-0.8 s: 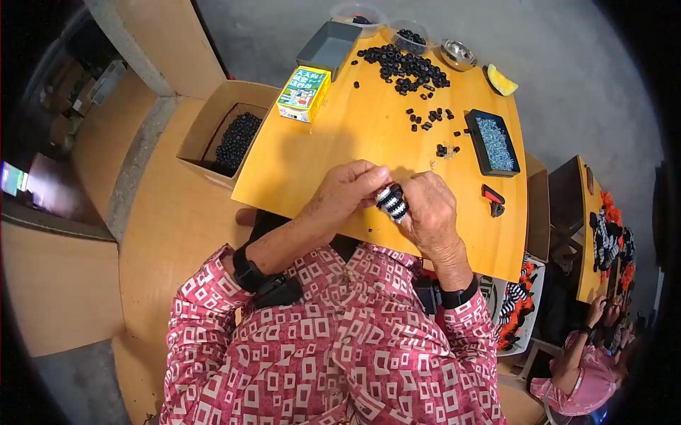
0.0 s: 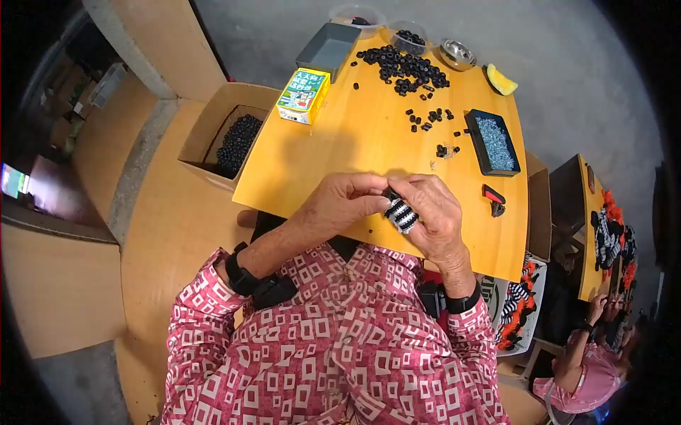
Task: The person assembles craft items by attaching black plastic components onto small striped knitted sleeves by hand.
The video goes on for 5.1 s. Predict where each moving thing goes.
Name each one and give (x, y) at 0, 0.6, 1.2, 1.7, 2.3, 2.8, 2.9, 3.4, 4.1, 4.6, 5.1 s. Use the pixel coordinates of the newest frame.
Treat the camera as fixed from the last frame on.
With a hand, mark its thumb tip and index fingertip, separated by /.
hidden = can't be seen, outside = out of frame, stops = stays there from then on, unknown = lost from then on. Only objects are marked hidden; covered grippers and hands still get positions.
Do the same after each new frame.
black-and-white striped knitted sleeve: (401, 215) (407, 219) (395, 224) (386, 228) (381, 224) (386, 221) (388, 220) (380, 228) (382, 228) (397, 229) (408, 222)
small black plastic cap: (387, 193) (396, 198) (390, 201) (386, 202) (388, 204) (391, 207) (392, 204) (389, 206) (384, 208) hidden hidden
left hand: (385, 203)/(393, 193) (389, 206)/(397, 192) (384, 199)/(388, 191) (384, 197)/(386, 181) (387, 198)/(385, 181) (386, 198)/(385, 183) (384, 194)/(385, 183) (390, 188)/(397, 187) (380, 182)/(401, 182) (380, 219)/(398, 191) (374, 198)/(382, 183)
right hand: (397, 204)/(395, 180) (403, 207)/(402, 188) (399, 212)/(395, 188) (394, 213)/(394, 188) (396, 216)/(394, 196) (397, 215)/(393, 200) (398, 214)/(395, 199) (384, 216)/(380, 204) (370, 218)/(374, 200) (379, 226)/(382, 219) (389, 217)/(396, 203)

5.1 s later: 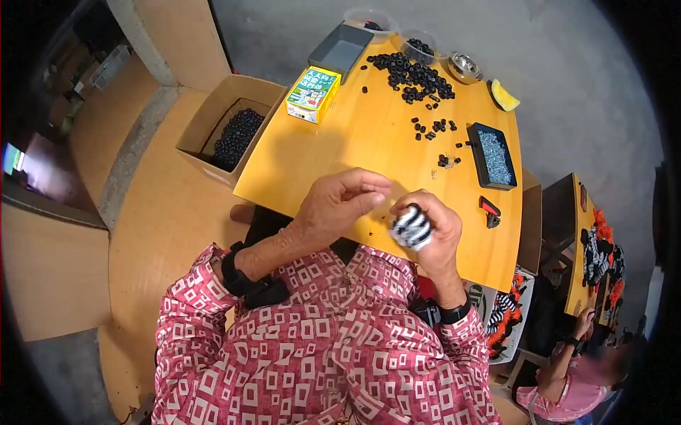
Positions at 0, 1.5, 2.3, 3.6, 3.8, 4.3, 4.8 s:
black-and-white striped knitted sleeve: (411, 227) (394, 243) (396, 230) (380, 241) (381, 239) (400, 224) (398, 224)
small black plastic cap: hidden (398, 229) (385, 196) (384, 220) (386, 225) (406, 210) (399, 206)
left hand: (379, 202)/(388, 187) (380, 225)/(402, 216) (383, 206)/(386, 193) (378, 226)/(370, 229) (379, 223)/(372, 228) (382, 207)/(385, 214) (391, 211)/(391, 207)
right hand: (393, 221)/(400, 208) (377, 232)/(389, 207) (390, 221)/(391, 203) (380, 229)/(382, 206) (383, 227)/(384, 208) (400, 213)/(403, 195) (400, 212)/(404, 192)

